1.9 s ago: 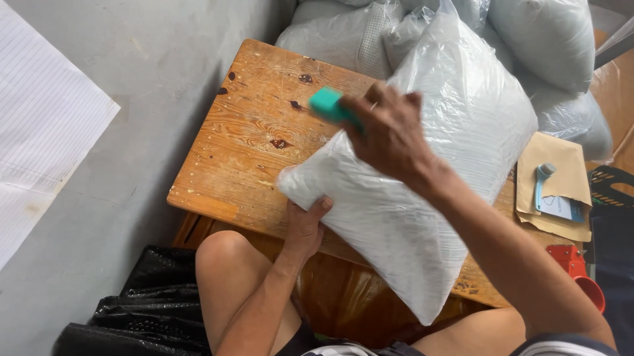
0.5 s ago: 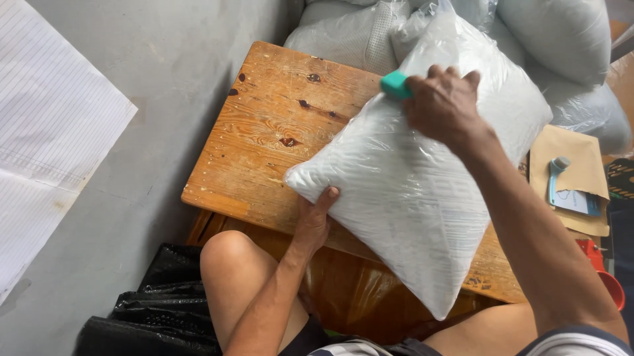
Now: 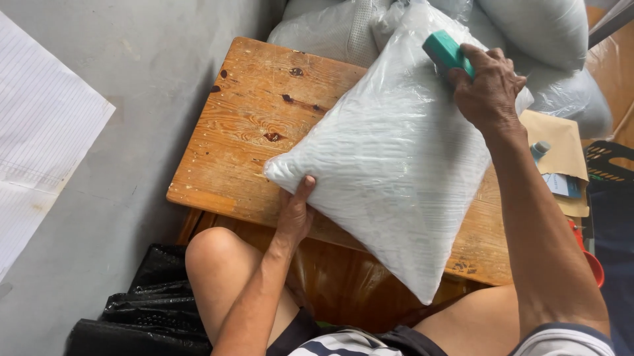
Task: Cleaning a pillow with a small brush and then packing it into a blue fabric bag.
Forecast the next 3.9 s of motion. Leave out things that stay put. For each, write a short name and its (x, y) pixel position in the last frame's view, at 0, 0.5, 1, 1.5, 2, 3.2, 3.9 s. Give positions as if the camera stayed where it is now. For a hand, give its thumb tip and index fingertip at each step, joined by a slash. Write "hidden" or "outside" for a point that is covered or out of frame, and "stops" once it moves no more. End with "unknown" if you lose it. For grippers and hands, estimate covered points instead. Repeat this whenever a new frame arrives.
white pillow in clear plastic wrap: (408, 143) (409, 138) (423, 144) (414, 140) (409, 150) (425, 137) (426, 141)
teal scrub brush: (449, 55) (359, 246) (310, 176) (415, 336) (432, 74) (412, 228) (505, 146)
left hand: (311, 177)/(306, 157) (296, 174)/(299, 160) (257, 170)/(294, 150) (261, 169)/(296, 145) (323, 184)/(311, 166) (397, 145)/(398, 121) (461, 133)/(451, 89)
right hand: (452, 73)/(457, 51) (397, 247)/(359, 244) (330, 184)/(313, 161) (425, 329)/(432, 336) (442, 97)/(449, 69) (417, 244)/(424, 219) (497, 163)/(511, 142)

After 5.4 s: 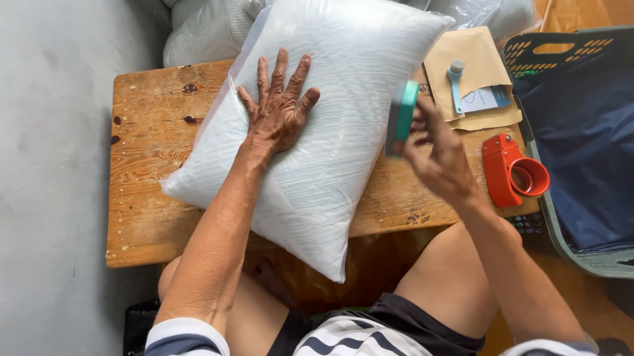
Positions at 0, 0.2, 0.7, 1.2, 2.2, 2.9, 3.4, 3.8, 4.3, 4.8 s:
white pillow in clear plastic wrap: (307, 121) (303, 122) (309, 122) (313, 118) (284, 144) (278, 154) (271, 159) (265, 164) (274, 153) (275, 162)
teal scrub brush: (402, 117) (376, 73) (324, 241) (340, 296) (395, 138) (213, 130) (314, 15) (289, 60) (245, 138) (367, 39)
left hand: (317, 90)/(308, 57) (308, 89)/(305, 57) (307, 87)/(304, 57) (236, 89)/(198, 69) (244, 181)/(189, 139) (301, 216)/(238, 163) (301, 208)/(237, 158) (300, 213)/(236, 162) stops
right hand: (396, 144)/(411, 95) (381, 93)/(391, 51) (344, 246)/(317, 230) (350, 312)/(341, 274) (398, 161)/(410, 127) (233, 152)/(195, 123) (324, 29)/(318, 11) (379, 55)/(384, 64) (269, 150)/(237, 134) (372, 50)/(374, 31)

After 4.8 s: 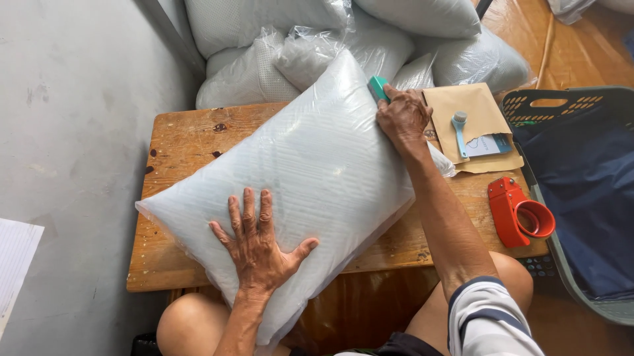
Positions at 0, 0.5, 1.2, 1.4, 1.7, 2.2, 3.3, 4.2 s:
white pillow in clear plastic wrap: (297, 193) (300, 191) (302, 189) stops
teal scrub brush: (379, 91) (402, 112) (375, 107) (388, 106) (390, 123) (311, 200) (331, 187) (432, 113)
left hand: (316, 240)/(264, 192) (311, 234)/(259, 172) (327, 219)/(279, 159) (328, 219)/(280, 159) (327, 222)/(280, 160) (316, 231)/(270, 156) (314, 234)/(271, 154) (309, 233)/(268, 153)
right hand: (383, 100)/(385, 84) (410, 120)/(408, 111) (379, 124)/(372, 96) (392, 116)/(389, 97) (395, 124)/(389, 123) (320, 221)/(298, 201) (345, 209)/(321, 184) (433, 125)/(447, 100)

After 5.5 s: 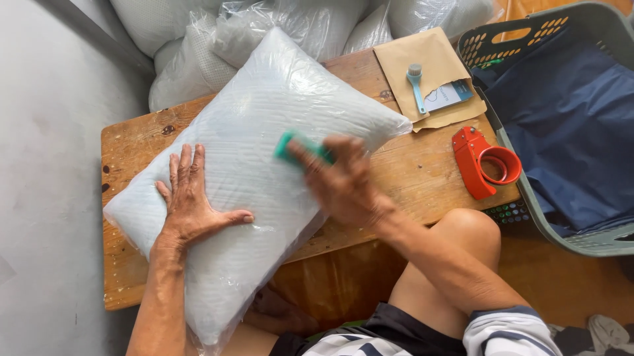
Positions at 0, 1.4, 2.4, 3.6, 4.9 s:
white pillow in clear plastic wrap: (250, 175) (250, 171) (248, 173) (246, 171) (226, 180)
teal scrub brush: (302, 151) (332, 143) (397, 99) (202, 170) (186, 121)
left hand: (253, 219)/(198, 145) (252, 218)/(199, 142) (239, 203)/(194, 137) (285, 226)/(215, 176) (279, 218)/(205, 169)
right hand: (312, 164)/(296, 145) (329, 162)/(315, 137) (391, 101)/(408, 80) (218, 179)/(186, 172) (190, 123)/(183, 129)

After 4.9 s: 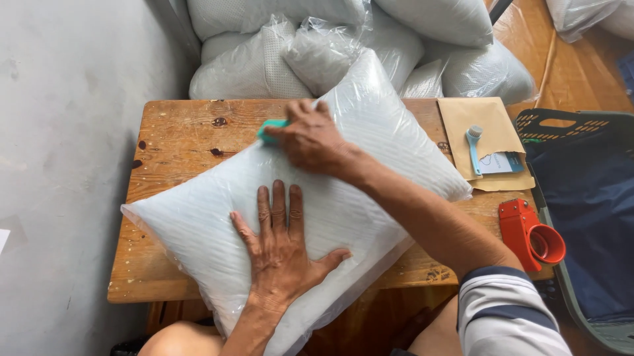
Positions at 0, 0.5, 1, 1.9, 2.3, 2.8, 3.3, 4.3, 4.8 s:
white pillow in clear plastic wrap: (307, 203) (309, 203) (312, 205) (319, 215) (300, 198) (321, 233) (331, 247) (321, 196) (293, 176)
teal scrub brush: (274, 132) (369, 50) (427, 142) (412, 214) (463, 187) (565, 168) (570, 134) (547, 95) (453, 127)
left hand: (348, 253)/(294, 188) (351, 250)/(295, 185) (344, 247)/(292, 182) (331, 246)/(283, 174) (269, 224)/(204, 182) (134, 209)/(127, 209) (59, 317)/(9, 311) (339, 237)/(275, 167) (173, 241)/(193, 224)
right hand: (281, 135)/(266, 137) (372, 64)/(364, 44) (435, 149)/(417, 143) (407, 213)/(422, 209) (475, 184)/(466, 179) (581, 170)/(556, 164) (569, 140)/(580, 125) (540, 96)/(575, 75) (456, 136)/(447, 133)

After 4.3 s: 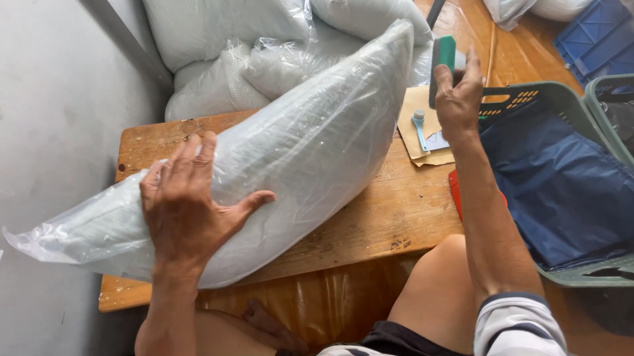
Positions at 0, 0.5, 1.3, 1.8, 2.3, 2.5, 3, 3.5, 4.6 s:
white pillow in clear plastic wrap: (263, 173) (243, 164) (302, 227) (289, 228) (290, 223) (292, 220) (293, 222) (300, 220) (288, 213)
teal scrub brush: (443, 69) (382, 109) (256, 169) (331, 112) (364, 99) (376, 94) (340, 128) (359, 111) (295, 217)
left hand: (271, 197)/(207, 145) (135, 222)/(161, 218) (348, 252)/(275, 199) (354, 267)/(278, 213) (355, 263)/(280, 211) (356, 266)/(281, 212) (350, 264)/(276, 212) (348, 262)/(275, 210) (330, 256)/(258, 213)
right hand: (438, 71)/(460, 50) (385, 116)/(380, 116) (267, 178)/(254, 161) (328, 119)/(324, 111) (381, 133)/(381, 139) (379, 98)/(378, 93) (342, 143)/(326, 122) (357, 120)/(354, 103) (308, 216)/(289, 200)

